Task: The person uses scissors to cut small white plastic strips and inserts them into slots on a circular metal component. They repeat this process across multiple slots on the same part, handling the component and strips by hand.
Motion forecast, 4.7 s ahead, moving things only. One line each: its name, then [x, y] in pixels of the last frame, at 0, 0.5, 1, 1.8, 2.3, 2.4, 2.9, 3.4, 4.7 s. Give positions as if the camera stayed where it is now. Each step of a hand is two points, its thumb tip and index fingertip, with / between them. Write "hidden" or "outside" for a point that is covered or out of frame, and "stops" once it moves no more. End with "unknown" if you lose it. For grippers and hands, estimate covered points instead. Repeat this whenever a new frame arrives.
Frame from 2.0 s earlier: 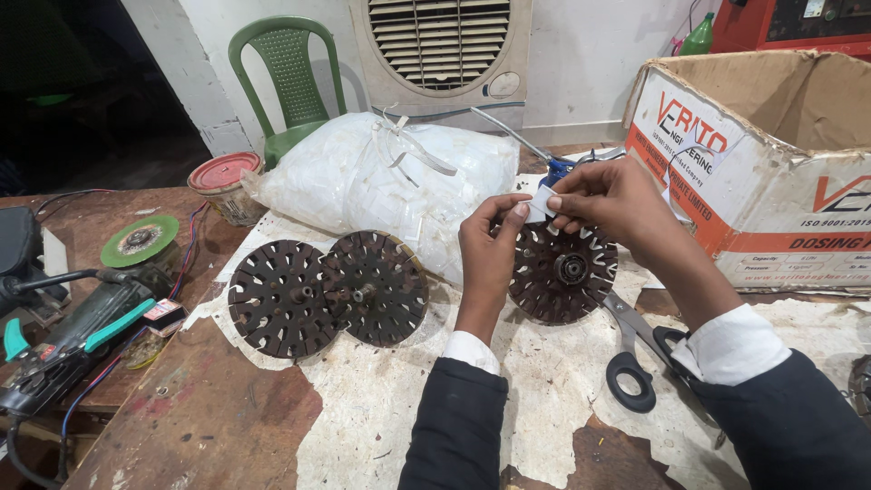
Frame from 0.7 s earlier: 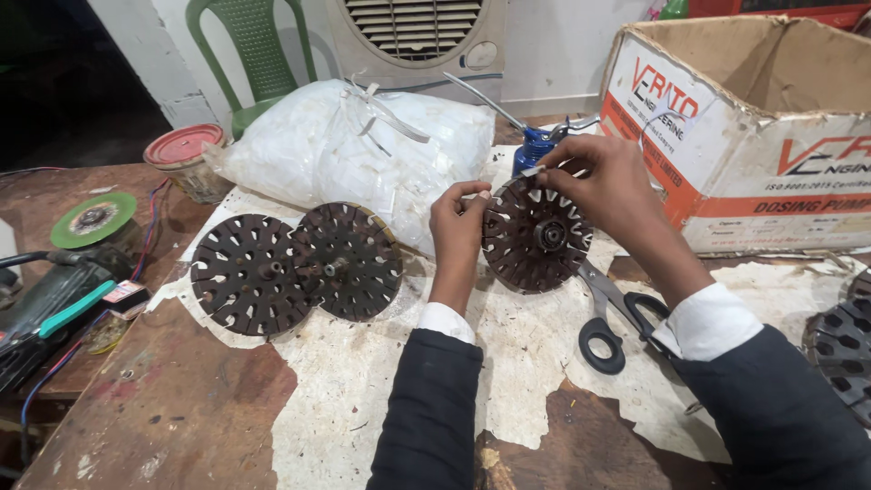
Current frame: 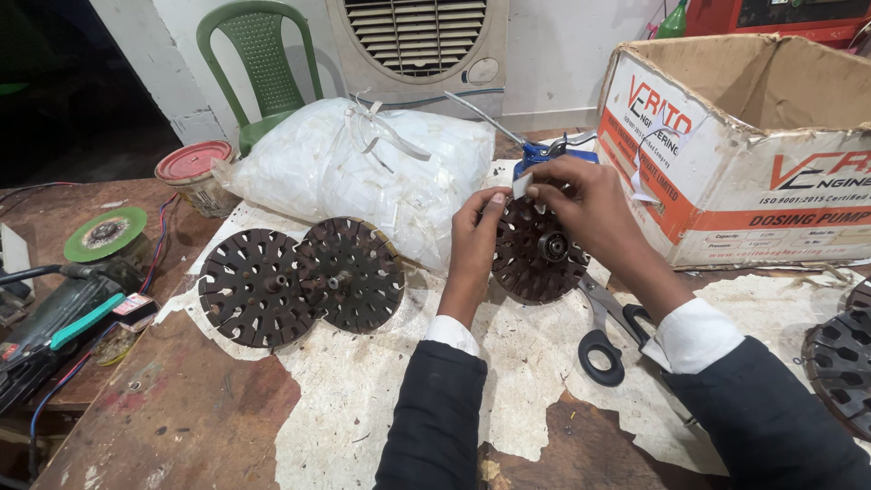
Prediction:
left hand: [500, 195]/[512, 191] [504, 196]/[511, 192] [505, 199]/[514, 189] [515, 199]/[524, 201] [518, 200]/[527, 199] [518, 199]/[525, 197] [513, 198]/[522, 188] [510, 202]/[525, 193] [513, 193]/[526, 195]
right hand: [533, 191]/[529, 173] [529, 176]/[535, 167] [531, 180]/[527, 170] [549, 180]/[541, 167] [543, 181]/[541, 173] [541, 181]/[541, 173] [532, 197]/[529, 185] [530, 204]/[530, 189] [540, 183]/[531, 182]

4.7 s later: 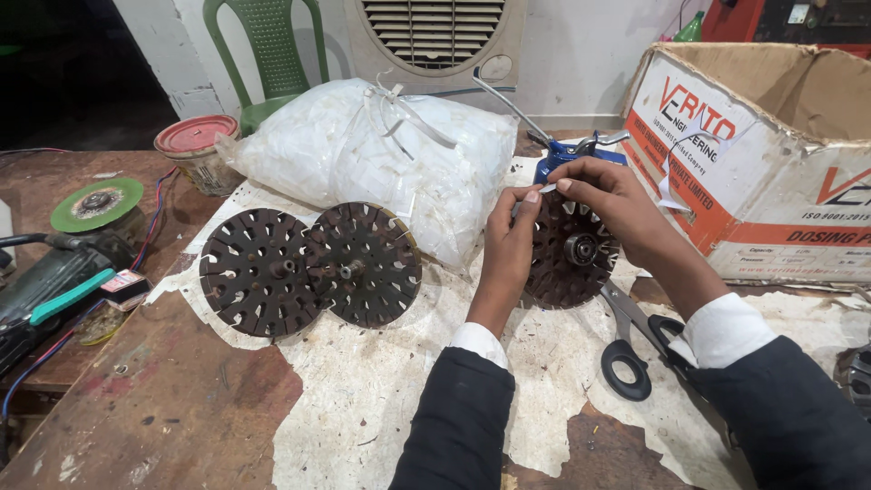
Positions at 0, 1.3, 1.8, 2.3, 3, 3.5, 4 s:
small white plastic strip: [546, 189] [536, 190] [541, 187] [542, 186] [536, 189] [538, 186] [542, 170]
right hand: [562, 185]/[551, 183] [550, 178]/[540, 181] [559, 180]/[551, 171] [558, 186]/[549, 179] [567, 201]/[553, 184] [573, 200]/[555, 179] [554, 168]/[558, 165]

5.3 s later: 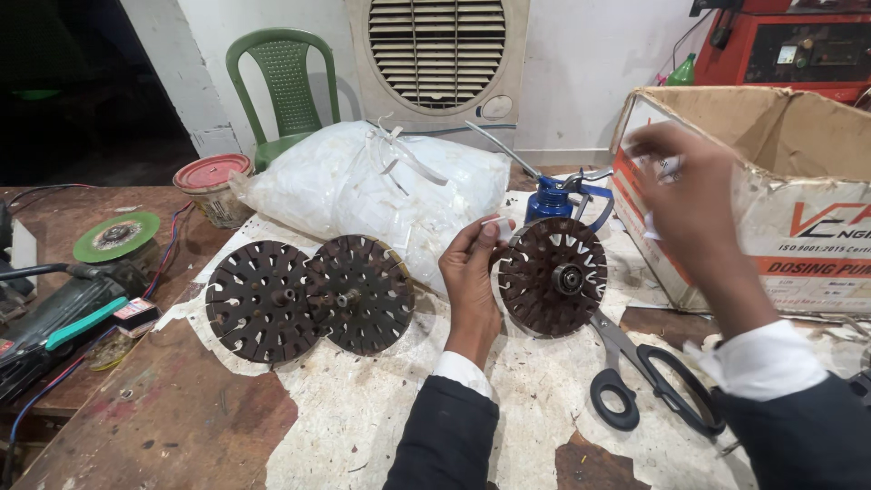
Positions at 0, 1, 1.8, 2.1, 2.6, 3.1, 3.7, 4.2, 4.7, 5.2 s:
small white plastic strip: [495, 223] [542, 232] [567, 195] [539, 223] [542, 223] [543, 225] [543, 222] [544, 221] [539, 222] [537, 219]
left hand: [495, 225]/[498, 217] [534, 239]/[537, 233] [530, 234]/[521, 216] [529, 235]/[541, 231] [533, 233]/[540, 220] [531, 234]/[540, 221] [533, 234]/[540, 220] [532, 233]/[542, 225] [532, 232]/[544, 225] [532, 234]/[532, 215]
right hand: [653, 158]/[637, 142] [550, 231]/[549, 233] [573, 198]/[577, 193] [565, 224]/[552, 211] [557, 221]/[545, 212] [555, 217]/[542, 218] [558, 217]/[543, 220] [559, 214]/[544, 219] [561, 216]/[547, 216] [557, 218]/[550, 205]

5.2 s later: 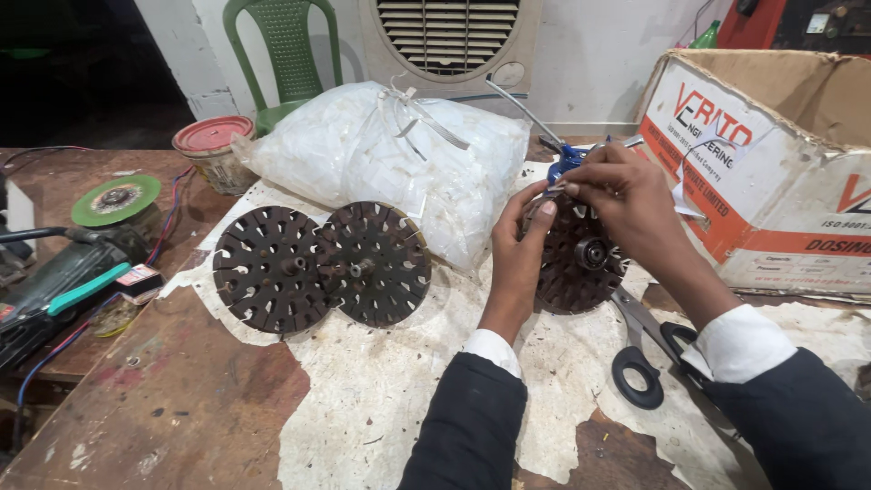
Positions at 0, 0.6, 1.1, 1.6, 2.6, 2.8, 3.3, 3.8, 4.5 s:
small white plastic strip: [555, 189] [544, 186] [553, 181] [547, 192] [540, 196] [547, 198] [548, 203] [550, 199] [567, 216]
left hand: [551, 204]/[550, 185] [530, 189]/[547, 204] [542, 192]/[546, 192] [541, 195]/[537, 185] [535, 195]/[542, 186] [539, 194]/[544, 183] [540, 195]/[538, 188] [536, 199]/[541, 186] [537, 207]/[553, 208]
right hand: [576, 188]/[569, 174] [568, 198]/[556, 183] [561, 197]/[555, 196] [559, 204]/[555, 213] [560, 206]/[554, 188] [553, 225]/[546, 178] [556, 223]/[549, 194] [560, 215]/[559, 188] [582, 215]/[578, 209]

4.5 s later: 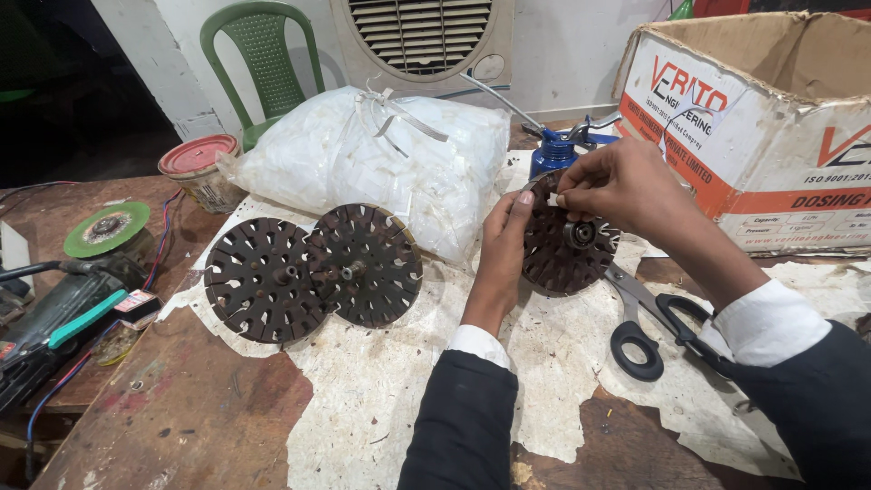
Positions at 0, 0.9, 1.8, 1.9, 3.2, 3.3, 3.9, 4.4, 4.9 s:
left hand: [526, 194]/[543, 194] [528, 191]/[549, 194] [563, 209]/[541, 205] [558, 205]/[539, 204] [554, 206]/[538, 207] [553, 205]/[539, 206] [551, 206]/[542, 204] [524, 189]/[541, 206] [525, 190]/[538, 206]
right hand: [571, 197]/[567, 192] [556, 195]/[561, 183] [553, 260]/[544, 165] [552, 260]/[542, 166] [554, 260]/[544, 168] [555, 261]/[545, 166] [553, 260]/[543, 169] [550, 219]/[538, 172] [552, 223]/[539, 172]

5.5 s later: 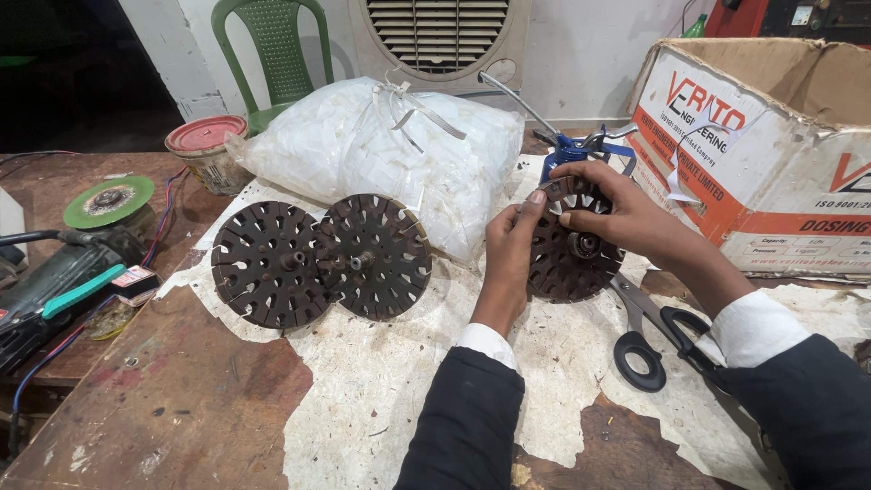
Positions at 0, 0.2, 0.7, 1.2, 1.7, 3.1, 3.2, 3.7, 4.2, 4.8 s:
left hand: [539, 195]/[550, 212] [546, 197]/[553, 210] [534, 193]/[550, 211] [564, 211]/[554, 208] [558, 208]/[554, 208] [554, 205]/[543, 211] [554, 205]/[543, 210] [544, 197]/[541, 205] [542, 199]/[551, 214] [537, 194]/[553, 212]
right hand: [563, 223]/[551, 178] [564, 219]/[552, 178] [561, 219]/[550, 181] [562, 215]/[550, 177] [565, 217]/[553, 176] [560, 200]/[555, 181] [560, 200]/[555, 181] [564, 199]/[553, 179] [566, 208]/[550, 179] [561, 214]/[550, 179]

